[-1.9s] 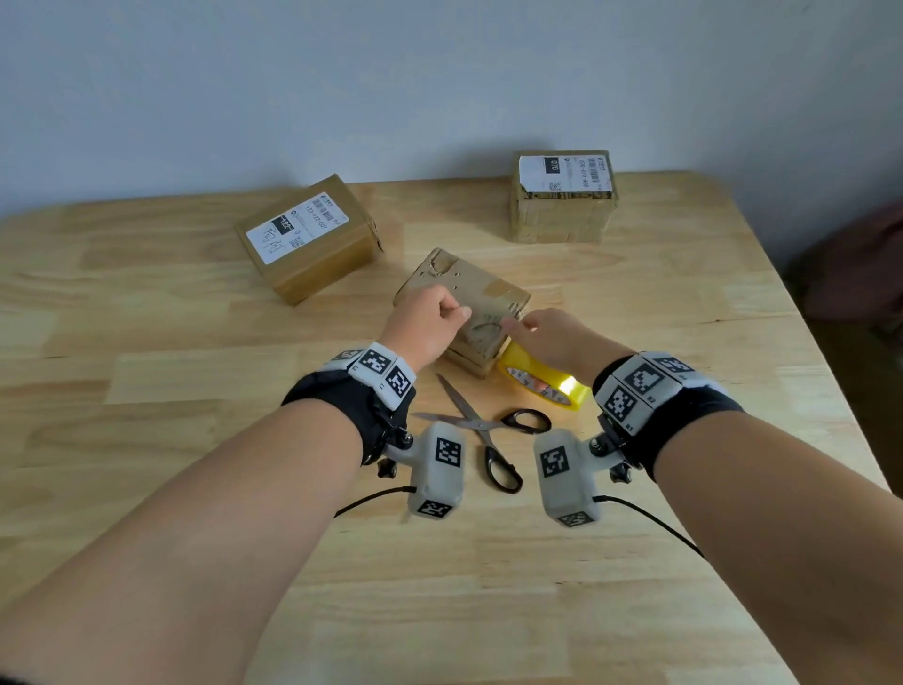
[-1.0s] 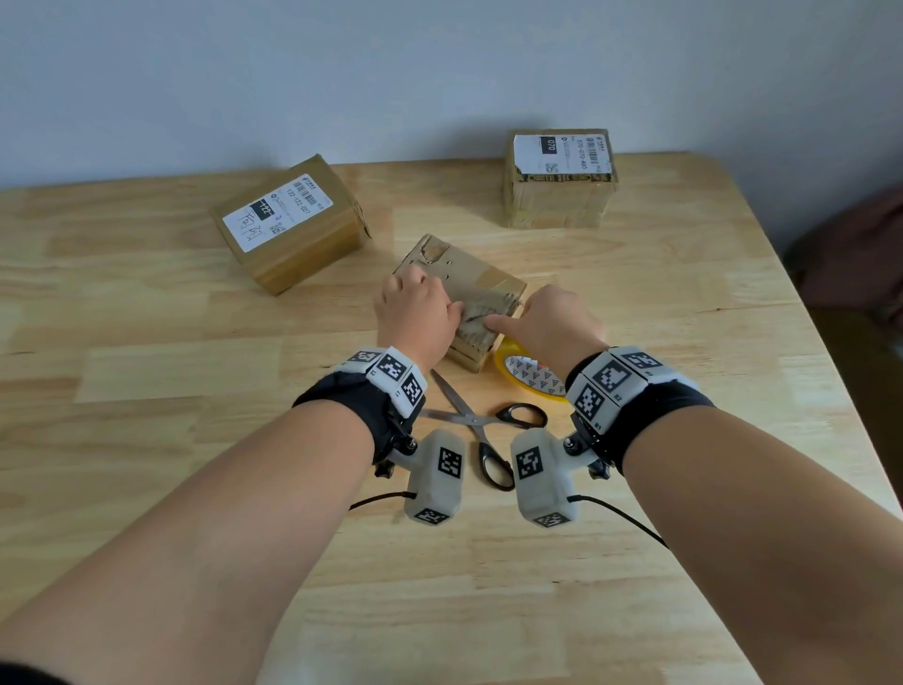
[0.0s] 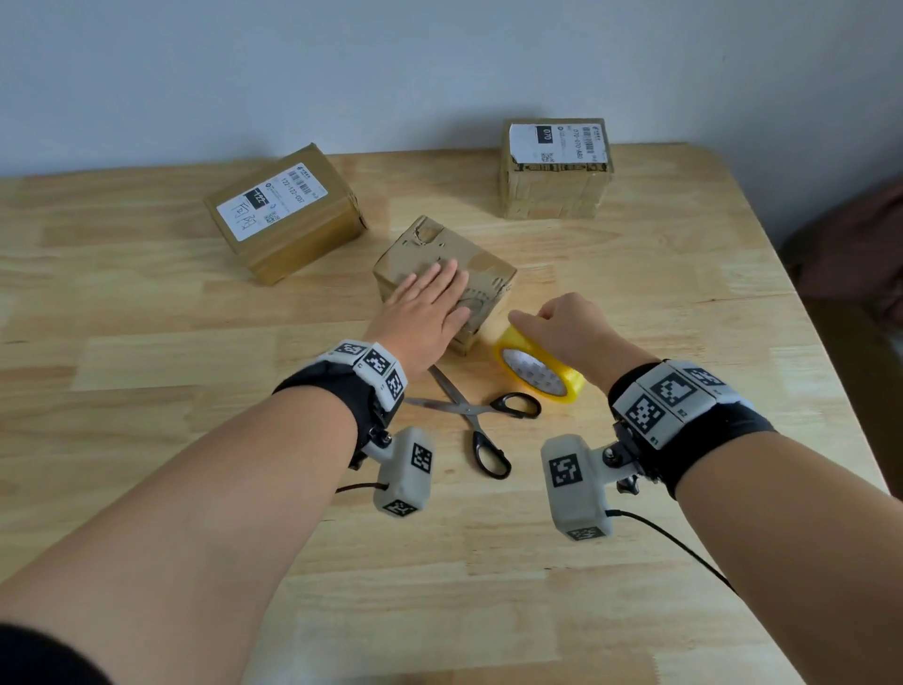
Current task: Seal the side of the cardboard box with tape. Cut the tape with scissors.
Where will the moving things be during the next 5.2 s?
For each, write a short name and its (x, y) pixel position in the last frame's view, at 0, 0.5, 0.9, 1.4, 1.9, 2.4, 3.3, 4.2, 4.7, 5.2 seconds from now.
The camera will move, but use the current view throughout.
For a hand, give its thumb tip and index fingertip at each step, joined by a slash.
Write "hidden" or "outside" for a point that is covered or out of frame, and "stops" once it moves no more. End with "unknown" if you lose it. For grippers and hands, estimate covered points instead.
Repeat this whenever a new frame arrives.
small worn cardboard box: (444, 275) (445, 271) (447, 269) (465, 255) (466, 255) (471, 246) (531, 263) (527, 261) (528, 290) (528, 290)
yellow tape roll: (538, 366) (543, 374) (535, 370) (498, 357) (491, 352) (413, 330) (425, 315) (420, 307) (435, 309) (424, 327)
left hand: (464, 306)/(463, 269) (491, 307)/(463, 269) (480, 313)/(461, 260) (478, 288)/(481, 248) (488, 306)/(474, 326) (432, 277)/(420, 294) (438, 266)/(419, 283) (437, 276)/(419, 285) (452, 307)/(436, 281) (446, 307)/(428, 287)
right hand: (512, 313)/(552, 338) (525, 322)/(553, 345) (518, 322)/(554, 338) (493, 317)/(502, 347) (529, 286)/(520, 316) (491, 288)/(471, 256) (475, 259)/(486, 243) (478, 260)/(484, 235) (478, 393)/(489, 378) (499, 439)/(507, 386)

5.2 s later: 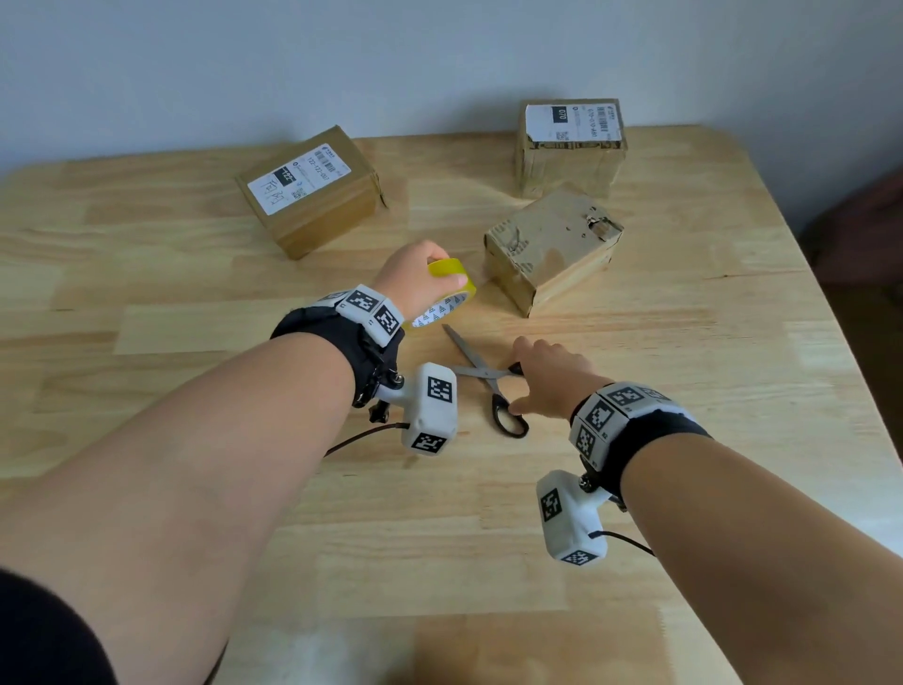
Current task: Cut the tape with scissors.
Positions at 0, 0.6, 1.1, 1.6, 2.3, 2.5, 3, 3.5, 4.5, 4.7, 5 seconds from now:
small worn cardboard box: (552, 250) (552, 250) (552, 250) (552, 250) (552, 250) (552, 250) (517, 220) (518, 229) (512, 222) stops
yellow tape roll: (442, 294) (443, 301) (446, 304) (441, 320) (442, 327) (432, 332) (430, 309) (434, 309) (411, 292) stops
black-handled scissors: (490, 374) (549, 356) (531, 318) (521, 309) (519, 313) (524, 306) (530, 317) (530, 331) (493, 351) stops
left hand: (463, 274)/(446, 256) (466, 281)/(450, 261) (466, 259)/(451, 280) (471, 267)/(463, 275) (463, 291)/(457, 293) (451, 299)/(448, 304) (459, 281)/(450, 294) (455, 282)/(447, 295) (425, 260)/(419, 266) stops
right hand: (513, 403)/(520, 355) (569, 366)/(570, 352) (505, 316)/(527, 350) (502, 312)/(517, 326) (502, 328)/(527, 329) (507, 323)/(532, 324) (511, 341)/(537, 325) (515, 371)/(535, 334) (469, 246)/(484, 207) (471, 272)/(488, 211) (470, 277)/(484, 210)

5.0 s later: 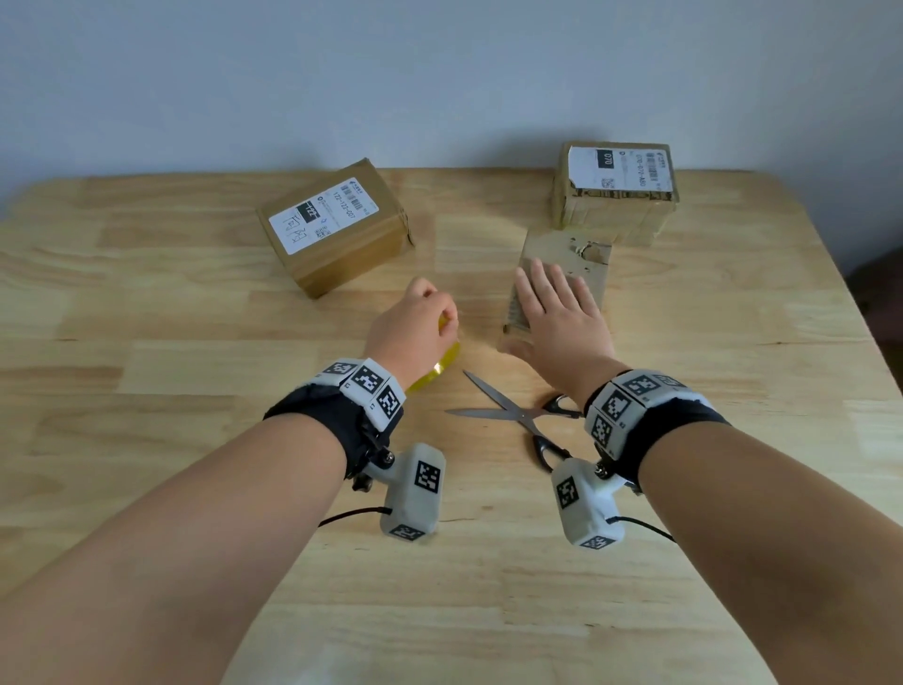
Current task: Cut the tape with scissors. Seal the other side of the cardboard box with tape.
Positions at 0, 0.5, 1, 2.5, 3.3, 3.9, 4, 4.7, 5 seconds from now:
small worn cardboard box: (559, 290) (551, 295) (570, 307) (570, 307) (565, 303) (521, 302) (520, 301) (496, 305) (502, 303)
yellow tape roll: (437, 359) (430, 386) (455, 436) (459, 475) (365, 387) (374, 372) stops
left hand: (452, 317)/(448, 321) (461, 326)/(461, 332) (479, 330)/(483, 320) (484, 310)/(480, 318) (438, 345)/(434, 289) (434, 317)/(454, 270) (453, 320)/(473, 263) (497, 332)/(500, 303) (512, 331)/(505, 297)
right hand: (503, 335)/(522, 264) (550, 346)/(523, 293) (493, 331)/(501, 300) (517, 305)/(513, 292) (503, 329)/(513, 301) (589, 323)/(530, 285) (584, 324)/(530, 286) (553, 321)/(512, 302) (535, 335)/(538, 331)

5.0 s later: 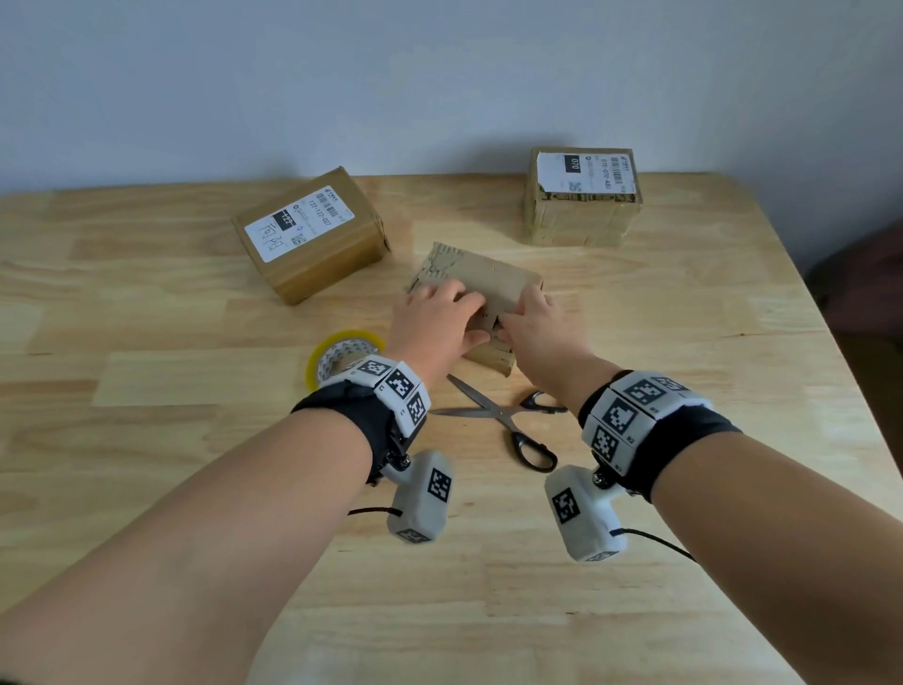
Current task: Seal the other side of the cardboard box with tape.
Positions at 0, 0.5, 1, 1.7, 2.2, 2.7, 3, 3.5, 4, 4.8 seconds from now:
small worn cardboard box: (477, 304) (472, 303) (476, 302) (479, 301) (479, 301) (479, 301) (484, 304) (479, 300) (478, 300) (459, 279)
yellow tape roll: (347, 363) (347, 363) (347, 363) (438, 431) (565, 483) (618, 414) (635, 394) (587, 347) (575, 355) (579, 363)
left hand: (487, 330)/(479, 297) (485, 333)/(490, 296) (460, 327)/(449, 299) (441, 361)/(398, 306) (504, 346)/(495, 353) (500, 303)/(493, 309) (493, 296)/(488, 314) (476, 291)/(463, 310) (464, 294)/(447, 298) (496, 311)/(470, 272)
right hand: (509, 333)/(512, 330) (504, 312)/(512, 304) (510, 298)/(518, 296) (445, 359)/(451, 383) (517, 383)/(528, 403) (537, 308)/(575, 341) (535, 311)/(595, 333) (513, 305)/(565, 318) (506, 315)/(561, 324) (524, 312)/(569, 337)

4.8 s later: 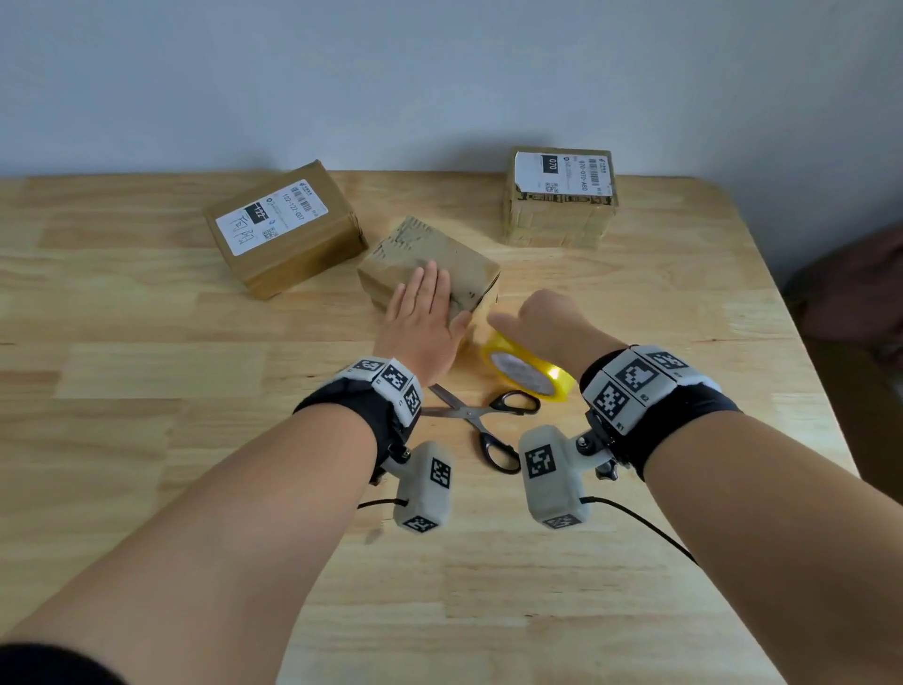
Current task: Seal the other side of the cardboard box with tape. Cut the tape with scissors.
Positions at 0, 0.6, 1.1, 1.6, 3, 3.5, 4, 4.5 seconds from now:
small worn cardboard box: (429, 278) (431, 270) (441, 262) (436, 257) (522, 318) (516, 302) (514, 380) (514, 380)
yellow tape roll: (526, 367) (525, 371) (501, 361) (439, 362) (423, 325) (420, 331) (416, 347) (417, 367)
left hand: (465, 311)/(441, 271) (472, 310)/(436, 259) (459, 295)/(454, 252) (456, 310)/(436, 327) (430, 303)/(400, 313) (431, 307)/(405, 323) (440, 312)/(408, 335) (437, 331)/(404, 356)
right hand: (492, 313)/(535, 339) (506, 320)/(540, 338) (483, 320)/(515, 342) (467, 325)/(458, 339) (467, 299)/(480, 290) (478, 299)/(478, 288) (485, 375)/(481, 376) (509, 446)/(495, 401)

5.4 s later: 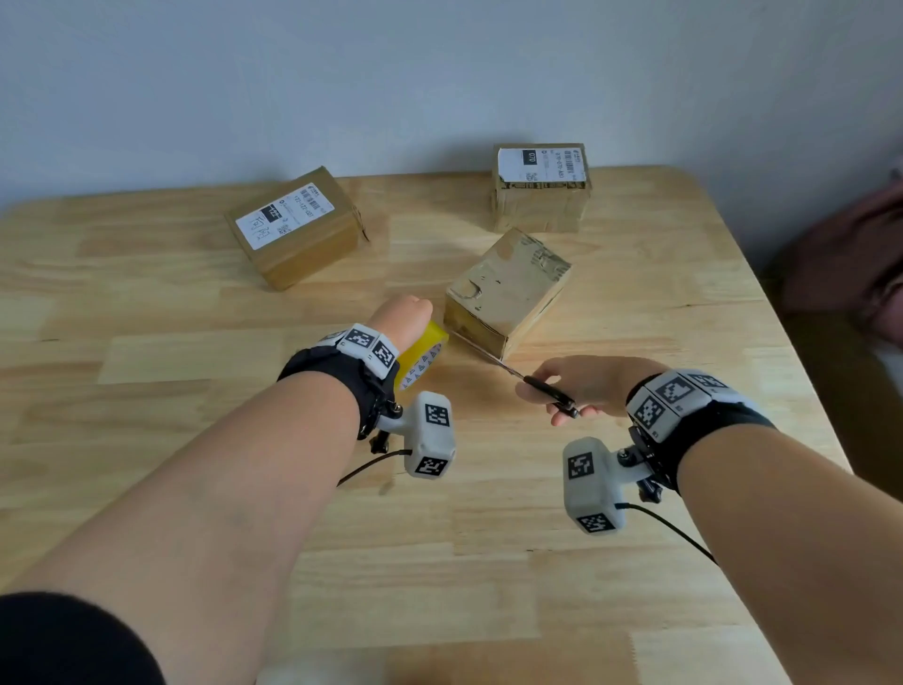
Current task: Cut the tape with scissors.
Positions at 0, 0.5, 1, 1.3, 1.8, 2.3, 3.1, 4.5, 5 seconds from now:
small worn cardboard box: (506, 292) (506, 292) (506, 292) (506, 292) (506, 292) (490, 283) (494, 287) (478, 279) (478, 278)
yellow tape roll: (419, 356) (415, 362) (416, 368) (417, 368) (400, 375) (409, 357) (414, 371) (378, 357) (389, 346)
black-handled scissors: (519, 376) (493, 356) (494, 353) (496, 354) (492, 355) (504, 351) (507, 396) (484, 377) (484, 377)
left hand: (423, 310)/(416, 314) (427, 316)/(433, 322) (435, 330)/(430, 341) (433, 327)/(430, 339) (415, 333)/(409, 339) (438, 333)/(423, 341) (437, 339)/(424, 347) (402, 311)/(402, 320) (415, 295)/(420, 302)
right hand: (511, 388)/(528, 393) (479, 362)/(496, 373) (480, 363)/(498, 371) (483, 367)/(505, 371) (479, 374)/(505, 371) (488, 373)/(515, 361) (499, 434)/(525, 410) (468, 336)/(441, 271) (452, 288)/(453, 272)

